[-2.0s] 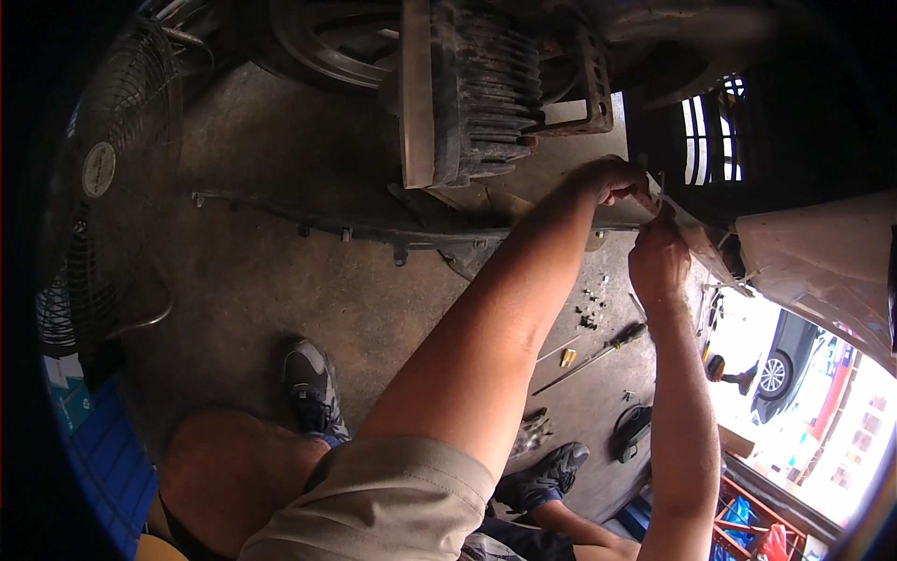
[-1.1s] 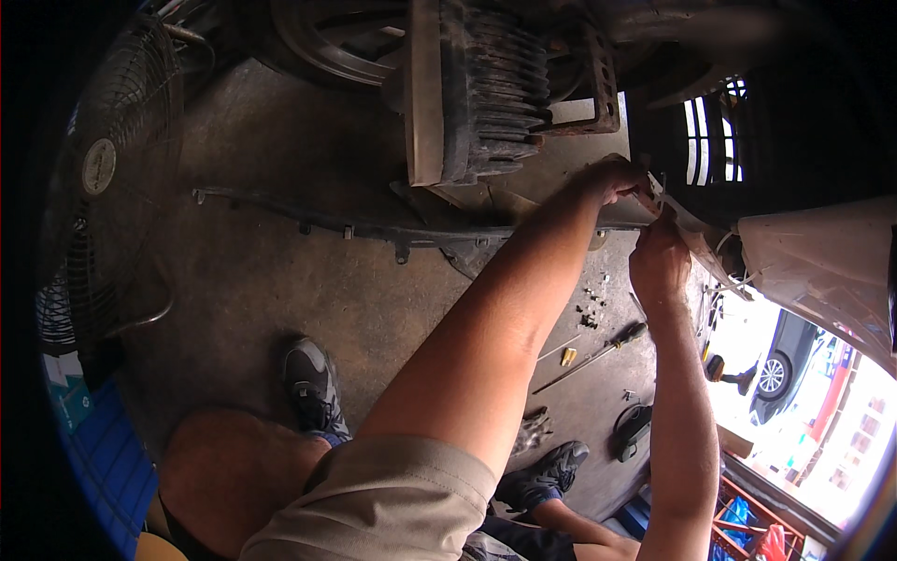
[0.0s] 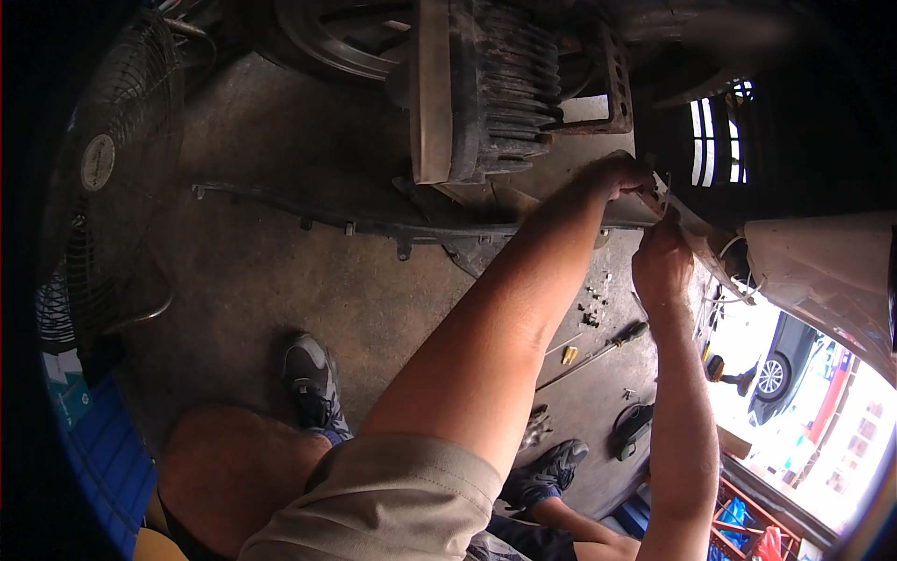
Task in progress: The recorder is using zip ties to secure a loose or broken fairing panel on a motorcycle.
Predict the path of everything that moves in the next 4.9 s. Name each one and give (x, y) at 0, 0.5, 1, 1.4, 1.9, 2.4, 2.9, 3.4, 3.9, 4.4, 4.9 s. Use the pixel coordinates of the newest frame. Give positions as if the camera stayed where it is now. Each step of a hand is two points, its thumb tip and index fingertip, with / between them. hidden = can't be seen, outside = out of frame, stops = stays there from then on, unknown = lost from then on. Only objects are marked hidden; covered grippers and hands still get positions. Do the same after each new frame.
right hand: (654, 232)/(668, 205) (655, 231)/(671, 201) (656, 232)/(672, 205) (655, 231)/(672, 204) (654, 232)/(672, 205) (658, 231)/(674, 206) (655, 228)/(670, 201) (654, 229)/(669, 204) (654, 226)/(665, 201) (638, 213)/(640, 212) (643, 199)/(646, 201)

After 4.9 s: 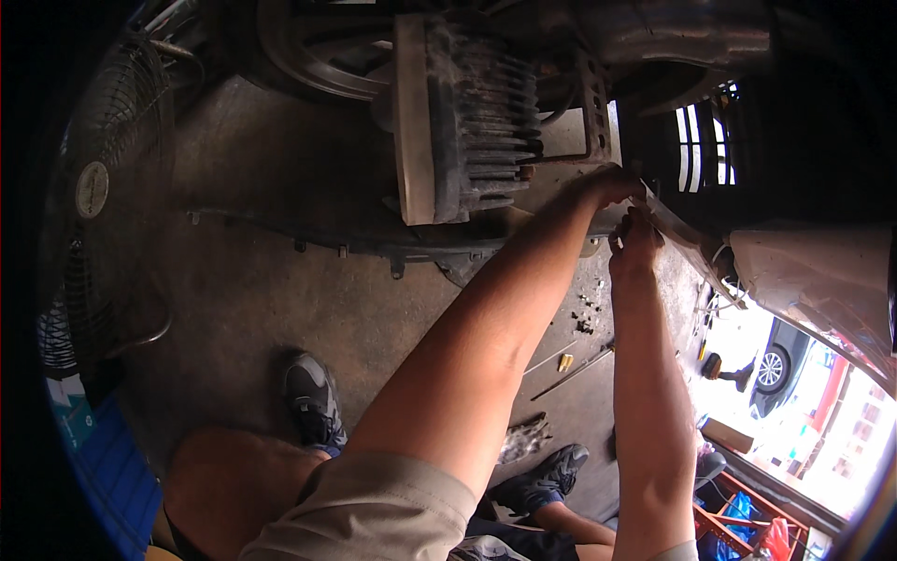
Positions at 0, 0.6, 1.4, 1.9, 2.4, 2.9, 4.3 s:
white zip tie: (646, 194) (650, 209) (635, 204) (621, 200) (632, 201) (629, 198) (624, 194)
left hand: (644, 200)/(636, 199) (641, 201)/(641, 209) (624, 219)/(623, 213) (610, 218)/(610, 203) (633, 204)/(630, 201) (620, 193)/(617, 193) (614, 204)/(611, 197)
right hand: (633, 207)/(635, 208) (638, 211)/(632, 205) (627, 221)/(624, 218) (623, 213)/(624, 203) (623, 216)/(621, 207) stops

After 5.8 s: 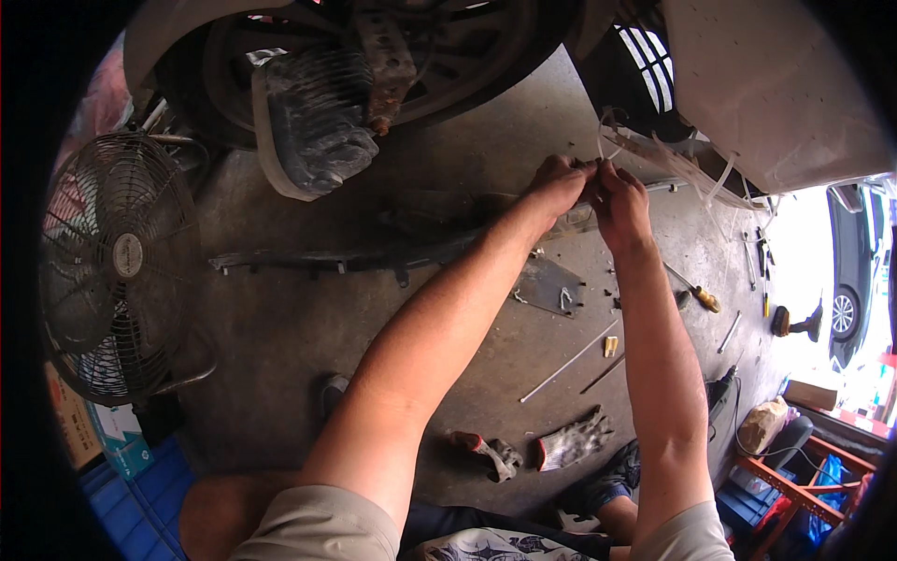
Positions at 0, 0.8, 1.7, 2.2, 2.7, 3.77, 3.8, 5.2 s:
white zip tie: (720, 180) (720, 180) (720, 180) (720, 180) (740, 199) (771, 210) (768, 208) (769, 234)
left hand: (596, 163)/(598, 177) (583, 165)/(581, 181) (677, 208)/(640, 125) (694, 175)/(660, 113) (704, 182)/(655, 109) (708, 177)/(671, 113) (704, 177)/(668, 113) (737, 244)/(733, 208)
right hand: (607, 163)/(595, 164) (634, 155)/(632, 146) (657, 232)/(652, 223) (760, 269)/(757, 259) (716, 226)/(724, 194) (750, 221)/(730, 227) (748, 220)/(730, 226) (740, 263)/(728, 273)

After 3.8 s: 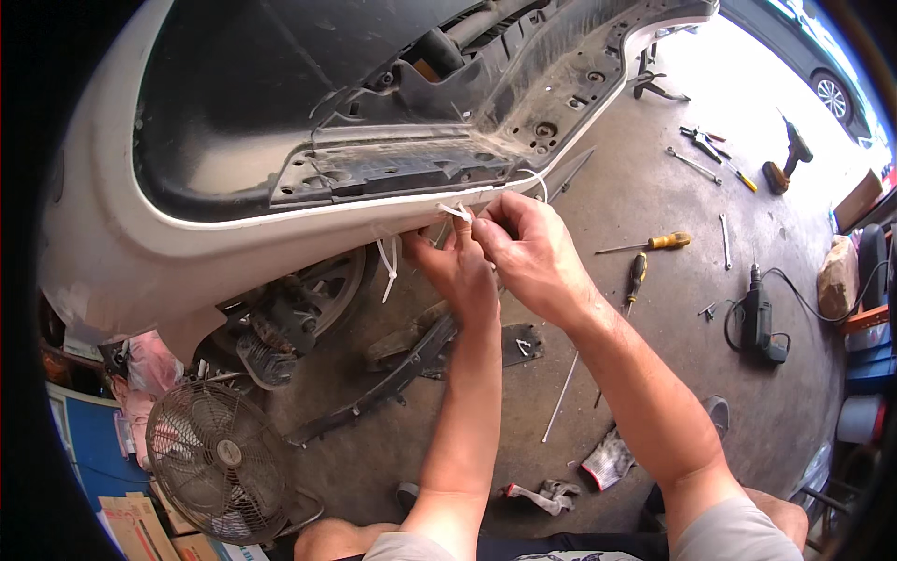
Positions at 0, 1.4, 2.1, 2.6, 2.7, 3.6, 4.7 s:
white zip tie: (457, 213) (475, 226) (485, 231) (470, 217) (466, 217) hidden (417, 245)
left hand: (467, 213)/(415, 202) (495, 244)/(496, 212) (458, 213)/(471, 210) (448, 215)/(449, 220) (450, 213)/(424, 208) (473, 191)/(423, 186) (498, 207)/(492, 192)
right hand: (479, 223)/(489, 234) (514, 250)/(521, 263) (531, 274)/(540, 280) (523, 198)/(523, 215) (518, 197)/(515, 213) (500, 183)/(502, 186) (504, 183)/(488, 184)

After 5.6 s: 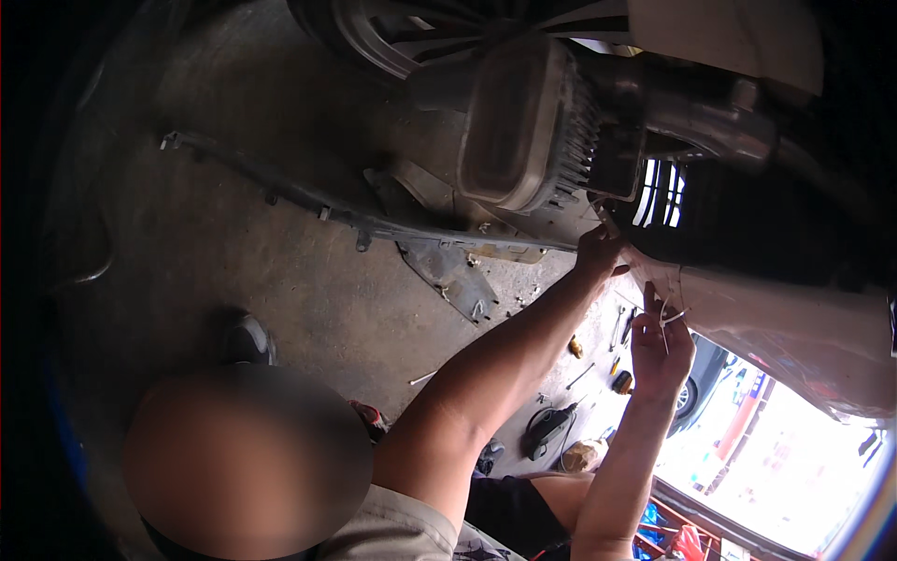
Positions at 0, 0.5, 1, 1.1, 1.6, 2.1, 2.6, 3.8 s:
white zip tie: (670, 317) (670, 317) (661, 313) (658, 312) (690, 347) (690, 342) (685, 352) (698, 365)
left hand: (632, 235)/(629, 232) (632, 238)/(629, 235) (661, 302)/(655, 264) (652, 290)/(649, 275) (652, 290)/(653, 304) (665, 324)/(668, 317) (664, 321)/(668, 307) (662, 314)/(667, 309)
right hand: (672, 314)/(670, 295) (670, 312)/(665, 295) (656, 315)/(654, 302) (649, 316)/(648, 303) (665, 340)/(652, 339) (654, 334)/(642, 336) (650, 341)/(640, 345) (688, 349)/(672, 363)

